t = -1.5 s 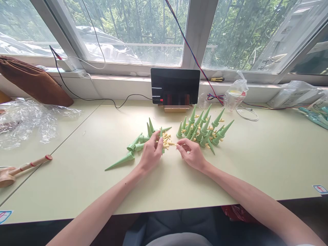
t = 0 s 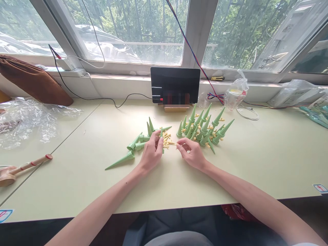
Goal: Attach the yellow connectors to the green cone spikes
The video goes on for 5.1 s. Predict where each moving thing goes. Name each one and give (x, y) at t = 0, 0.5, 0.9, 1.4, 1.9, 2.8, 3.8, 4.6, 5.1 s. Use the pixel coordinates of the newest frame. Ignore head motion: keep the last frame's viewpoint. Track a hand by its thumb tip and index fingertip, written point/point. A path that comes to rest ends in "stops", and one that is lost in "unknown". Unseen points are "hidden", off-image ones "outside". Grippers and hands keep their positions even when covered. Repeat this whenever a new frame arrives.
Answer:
left hand: (163, 138)/(163, 133) (164, 139)/(164, 133) (166, 139)/(164, 132) (166, 139)/(165, 132) (167, 139)/(165, 133) (168, 141)/(167, 133) stops

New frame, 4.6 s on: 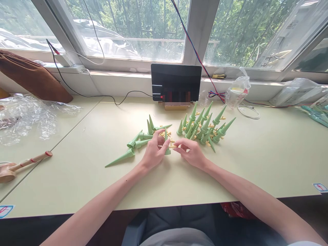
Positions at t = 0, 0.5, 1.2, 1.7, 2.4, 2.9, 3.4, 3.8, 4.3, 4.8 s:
right hand: (174, 149)/(174, 148) (174, 149)/(175, 147) (174, 149)/(174, 147) (174, 148)/(175, 148) (174, 150)/(175, 149) (174, 149)/(174, 149) (175, 147)/(177, 153) (174, 150)/(177, 153) (174, 150)/(179, 155) (175, 148)/(180, 157)

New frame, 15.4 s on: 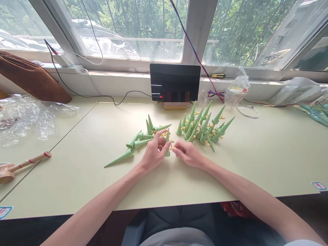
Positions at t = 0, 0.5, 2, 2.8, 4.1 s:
left hand: (170, 142)/(170, 132) (171, 143)/(170, 132) (172, 145)/(172, 135) stops

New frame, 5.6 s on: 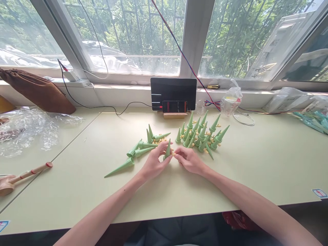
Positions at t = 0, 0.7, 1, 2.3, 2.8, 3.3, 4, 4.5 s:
green cone spike: (168, 151) (168, 151) (168, 151) (165, 143) (178, 136) stops
yellow connector peg: (173, 154) (173, 154) (173, 154) (171, 144) hidden hidden hidden hidden
left hand: (173, 155)/(174, 144) (172, 156)/(175, 144) (172, 155)/(175, 144) (169, 146)/(168, 146) (183, 139)/(177, 144) (183, 142)/(180, 143) (157, 140)/(160, 139) (159, 142)/(159, 139)
right hand: (174, 155)/(176, 158) (174, 155)/(176, 158) (174, 155)/(176, 158) (172, 161)/(183, 163) (173, 160)/(184, 163) (174, 161)/(184, 164) (173, 159)/(181, 164) (173, 160)/(181, 164)

